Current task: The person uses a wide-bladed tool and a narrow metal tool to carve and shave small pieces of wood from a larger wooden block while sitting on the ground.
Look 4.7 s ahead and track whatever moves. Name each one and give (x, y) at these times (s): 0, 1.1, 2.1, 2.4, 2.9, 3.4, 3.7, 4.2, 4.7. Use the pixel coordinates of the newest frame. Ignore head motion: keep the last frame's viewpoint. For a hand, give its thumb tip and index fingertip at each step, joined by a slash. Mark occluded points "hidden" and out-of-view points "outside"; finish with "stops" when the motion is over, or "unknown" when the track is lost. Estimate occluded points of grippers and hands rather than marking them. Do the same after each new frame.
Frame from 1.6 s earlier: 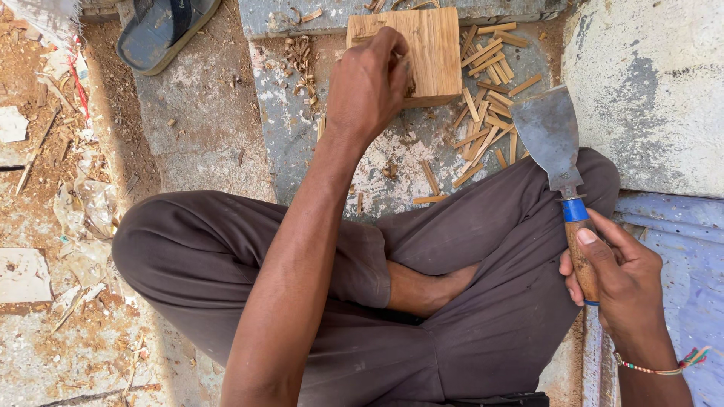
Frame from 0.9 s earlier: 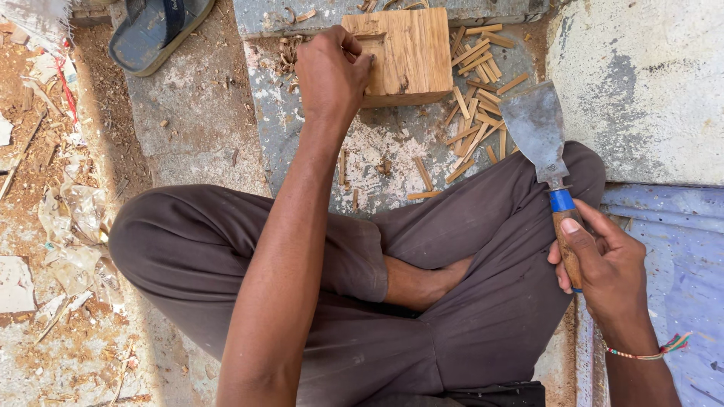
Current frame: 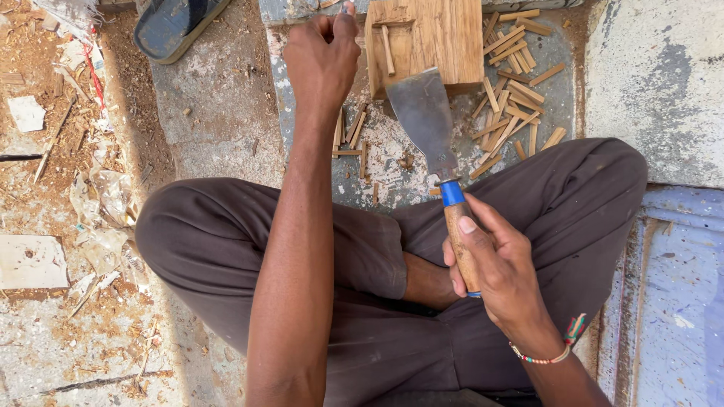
wide-bladed chisel with wooden handle and blue collar: (448, 181) (405, 135) (407, 150) (410, 147) (410, 147) (409, 140) (410, 136) (421, 146) (421, 124)
left hand: (346, 13)/(352, 46) (372, 54)/(357, 84) (376, 69)/(357, 102) (378, 70)/(358, 100) (381, 70)/(361, 97) (382, 55)/(355, 76) (388, 128)/(407, 91) (395, 146)/(413, 106) (404, 119)/(421, 87)
right hand: (464, 221)/(449, 198) (422, 164)/(403, 165) (425, 179)/(407, 186) (431, 175)/(413, 184) (429, 175)/(404, 170) (424, 164)/(408, 170) (426, 165)/(405, 149) (437, 168)/(413, 167) (431, 144)/(410, 147)

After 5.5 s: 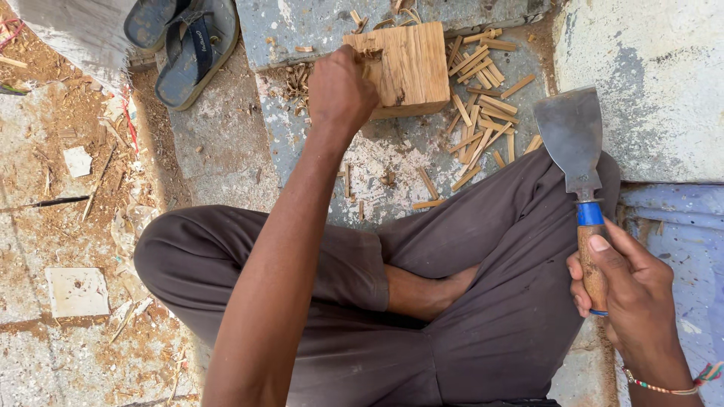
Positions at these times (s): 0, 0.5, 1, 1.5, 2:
wide-bladed chisel with wooden handle and blue collar: (586, 197) (597, 196) (610, 195) (607, 189) (607, 188)
small thin wooden strip: (365, 71) (364, 136) (379, 136) (383, 133) (372, 121)
left hand: (354, 75)/(360, 66) (369, 134)/(380, 113) (387, 139)/(394, 115) (392, 137)/(392, 113) (376, 126)/(372, 94)
right hand: (594, 241)/(585, 215) (606, 237)/(588, 216) (621, 234)/(604, 220) (619, 225)/(598, 214) (617, 224)/(597, 211)

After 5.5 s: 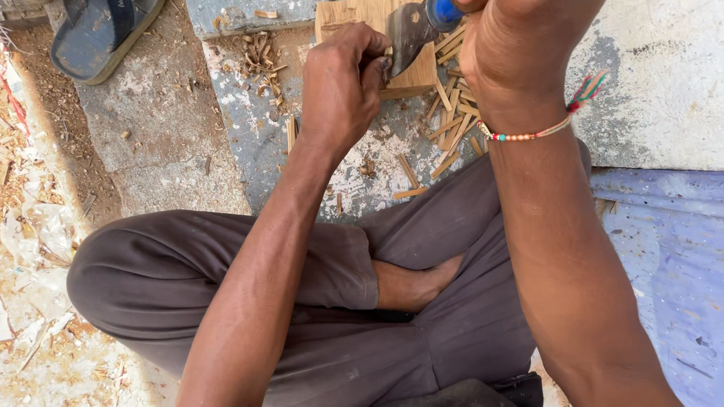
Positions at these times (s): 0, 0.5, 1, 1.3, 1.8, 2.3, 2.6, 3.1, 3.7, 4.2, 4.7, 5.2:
wide-bladed chisel with wooden handle and blue collar: hidden hidden hidden (475, 92) (567, 103) (521, 158) (536, 146) (529, 139) (530, 139) (507, 116) (500, 111) (480, 119)
small thin wooden strip: (388, 59) (402, 53) (375, 55) (311, 45) hidden hidden hidden (295, 136) hidden hidden hidden hidden
small flat wooden strip: (407, 171) (407, 171) (407, 171) (407, 171) (407, 171) (407, 171) (407, 171) (393, 141) (367, 85) (364, 81) (346, 73) (344, 66)
left hand: (376, 55)/(380, 51) (387, 58)/(393, 48) (362, 43)/(368, 37) (290, 25)/(294, 11) (288, 83)/(289, 63) (280, 94)/(276, 80) (301, 108)/(299, 90) (394, 151)/(395, 147) (348, 104)/(367, 70) (355, 94)/(365, 71) (335, 77)/(329, 25) (339, 75)/(331, 22)

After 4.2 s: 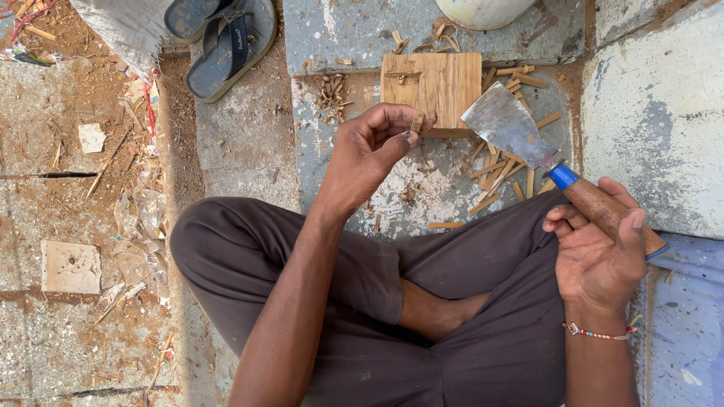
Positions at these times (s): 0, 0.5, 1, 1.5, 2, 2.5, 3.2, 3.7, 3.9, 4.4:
wide-bladed chisel with wooden handle and blue collar: (554, 170) (545, 164) (525, 170) (519, 172) (518, 171) (517, 172) (515, 175) (515, 174) (515, 174) (498, 174)
small flat wooden strip: (415, 127) (401, 120) (398, 115) (408, 123) (417, 134) (433, 139) (441, 145) (437, 145) (433, 139) (402, 110)
left hand: (409, 136)/(420, 119) (392, 121)/(395, 81) (395, 121)/(395, 80) (407, 129)/(402, 85) (414, 129)/(414, 100) (427, 153)/(433, 129) (437, 160)/(439, 135) (440, 158)/(437, 129) (435, 153)/(432, 128) (398, 111)/(396, 99)
right hand: (644, 223)/(603, 194) (615, 214)/(590, 179) (631, 222)/(552, 181) (602, 218)/(538, 185) (586, 217)/(533, 186) (584, 218)/(531, 187) (581, 221)/(529, 190) (580, 220)/(529, 184) (576, 217)/(525, 181) (492, 214)/(490, 219)

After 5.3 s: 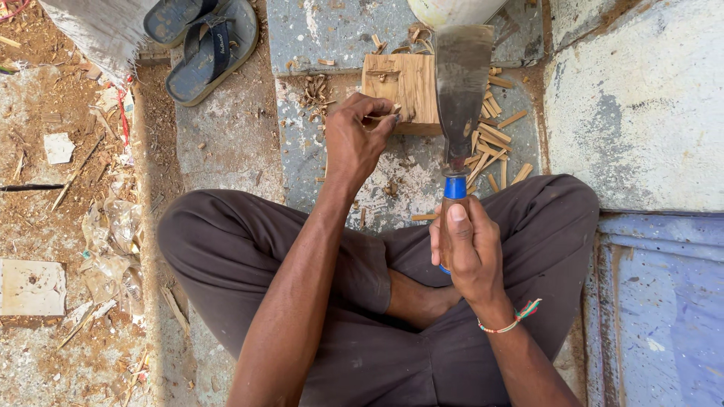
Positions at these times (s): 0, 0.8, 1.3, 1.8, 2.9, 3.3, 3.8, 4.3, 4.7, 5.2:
wide-bladed chisel with wooden handle and blue collar: (455, 170) (435, 207) (440, 202) (442, 206) (448, 239) (442, 231) stops
small flat wooden strip: (395, 110) (375, 104) (375, 115) (396, 90) (376, 91) (376, 86) (382, 87) (382, 79) (374, 92) (375, 97)
left hand: (390, 117)/(387, 106) (371, 110)/(366, 103) (369, 119)/(366, 111) (392, 100)/(386, 94) (370, 101)/(369, 91) (376, 92)/(374, 86) (380, 101)/(376, 76) (381, 97)/(376, 56) (372, 106)/(365, 86) (376, 109)/(361, 93)
right hand: (453, 205)/(437, 220) (441, 236)/(424, 254) (445, 227)/(428, 241) (441, 234)/(431, 249) (434, 295)/(436, 295) (430, 280)/(431, 280) (435, 275)/(432, 276) (432, 272)/(435, 278) stops

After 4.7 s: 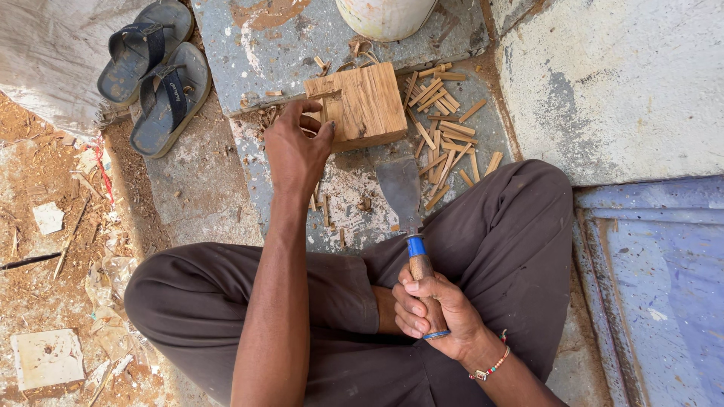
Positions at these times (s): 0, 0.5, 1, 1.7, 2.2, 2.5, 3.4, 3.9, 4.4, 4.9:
left hand: (324, 126)/(314, 107) (329, 128)/(312, 114) (322, 139)/(322, 120) (328, 132)/(327, 119) (314, 132)/(319, 114) (311, 131)/(317, 115) (319, 135)/(316, 113) (300, 121)/(307, 107) (300, 121)/(307, 110) (320, 118)/(318, 110)

